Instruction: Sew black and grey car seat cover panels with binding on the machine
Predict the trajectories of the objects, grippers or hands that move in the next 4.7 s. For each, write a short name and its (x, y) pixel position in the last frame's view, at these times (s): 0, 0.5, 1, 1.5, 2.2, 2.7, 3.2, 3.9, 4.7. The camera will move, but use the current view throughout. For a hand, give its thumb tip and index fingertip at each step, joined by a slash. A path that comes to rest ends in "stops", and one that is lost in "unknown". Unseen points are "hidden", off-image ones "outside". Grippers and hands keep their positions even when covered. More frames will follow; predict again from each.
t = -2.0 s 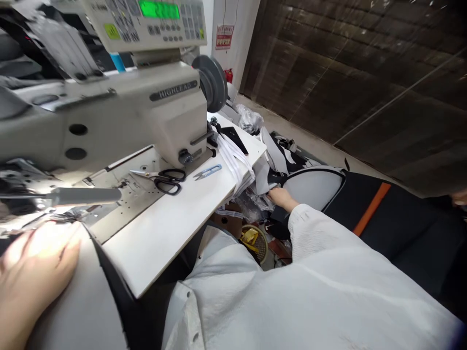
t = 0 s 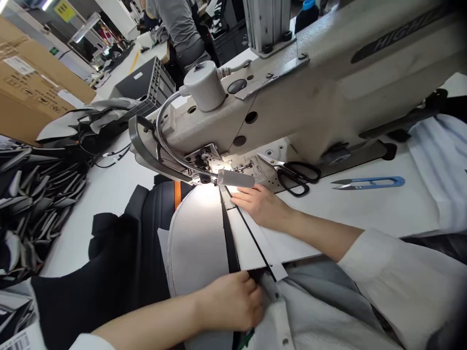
black and grey seat cover with orange stripe: (171, 261) (161, 268) (181, 268) (194, 269) (193, 262) stops
white binding strip with black edge: (256, 236) (241, 266) (235, 251) (235, 255) (230, 243) (232, 253) (236, 254) (237, 256) (234, 251)
left hand: (256, 302)/(249, 301) (243, 345)/outside (207, 216)/(214, 207) (213, 201)/(211, 186) (212, 198)/(214, 186) (212, 199)/(214, 187) (213, 198)/(214, 187) stops
right hand: (244, 205)/(230, 201) (232, 259)/(224, 223) (226, 239)/(220, 215) (226, 245)/(221, 217) (226, 247)/(219, 218) (226, 248)/(220, 217) (225, 246)/(219, 214) (228, 257)/(224, 226) (227, 257)/(224, 227)

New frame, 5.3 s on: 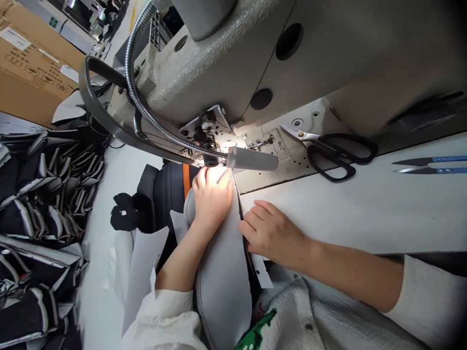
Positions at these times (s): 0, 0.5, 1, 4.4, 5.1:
black and grey seat cover with orange stripe: (207, 249) (205, 246) (200, 267) (201, 255) (201, 247)
white binding strip with black edge: (247, 238) (245, 228) (242, 223) (240, 205) (238, 193)
left hand: (229, 181)/(228, 169) (225, 172)/(223, 175) (239, 227)/(229, 193) (231, 208)/(232, 179) (227, 202)/(229, 177)
right hand: (245, 234)/(248, 231) (247, 223)/(247, 231) (248, 255)/(241, 244) (241, 244)/(232, 238) (238, 225)/(230, 219)

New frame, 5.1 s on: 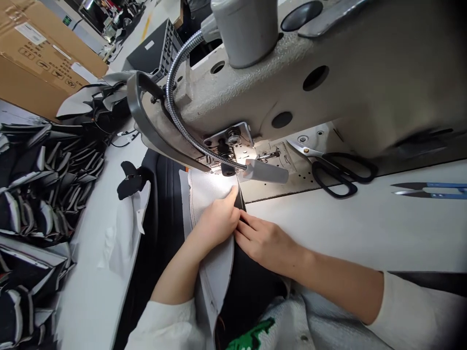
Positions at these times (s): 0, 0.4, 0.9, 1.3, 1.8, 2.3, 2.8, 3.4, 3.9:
black and grey seat cover with orange stripe: (204, 255) (204, 247) (203, 258) (205, 262) (201, 260) (203, 257) (202, 260) (202, 251) (198, 231)
left hand: (233, 211)/(235, 186) (230, 203)/(237, 182) (224, 226)/(230, 202) (222, 226)/(232, 199) (216, 222)/(227, 198) (221, 224)/(232, 203) (226, 222)/(236, 202) (231, 211)/(235, 189) (230, 204)/(233, 180)
right hand: (242, 234)/(234, 228) (245, 218)/(251, 218) (260, 237)/(248, 232) (248, 238)/(246, 228) (245, 232)/(241, 230) (247, 234)/(249, 239) (252, 239)/(241, 234) (251, 217)/(238, 213) (259, 211)/(237, 205)

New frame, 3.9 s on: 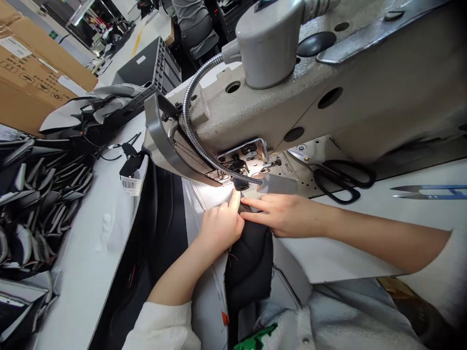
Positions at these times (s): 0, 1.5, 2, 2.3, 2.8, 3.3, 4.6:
black and grey seat cover with orange stripe: (204, 248) (201, 263) (201, 261) (203, 257) (199, 257) (191, 260) (186, 251)
left hand: (235, 215)/(236, 190) (222, 226)/(232, 196) (220, 222)/(235, 197) (230, 214)/(241, 192) (241, 214)/(245, 206) (246, 249)/(239, 235) (209, 222)/(211, 196)
right hand: (266, 221)/(243, 216) (262, 239)/(258, 241) unknown

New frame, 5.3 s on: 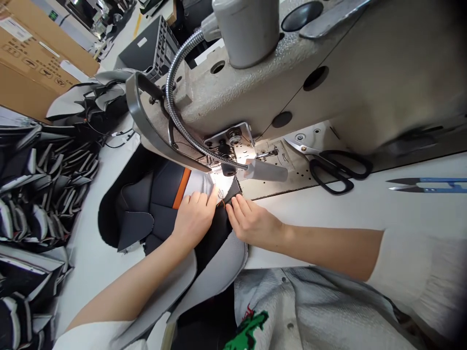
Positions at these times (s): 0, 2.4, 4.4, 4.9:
left hand: (211, 201)/(216, 186) (286, 272)/(300, 267) unknown
right hand: (232, 215)/(227, 204) outside unknown

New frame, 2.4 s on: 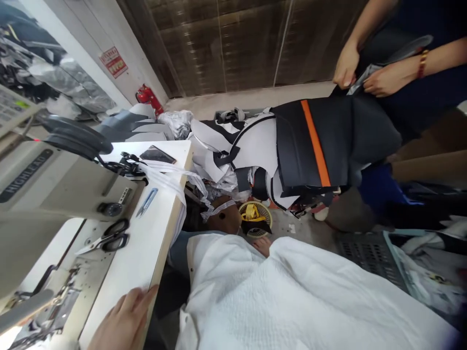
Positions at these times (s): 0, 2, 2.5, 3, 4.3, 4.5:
roll of white labels: hidden hidden hidden (320, 213) (371, 277) (395, 280)
left hand: (140, 306)/(159, 284) (304, 179)/(315, 171) (302, 178)/(312, 172) (299, 177)/(310, 172) (352, 286)/(379, 250) (368, 295)/(397, 252)

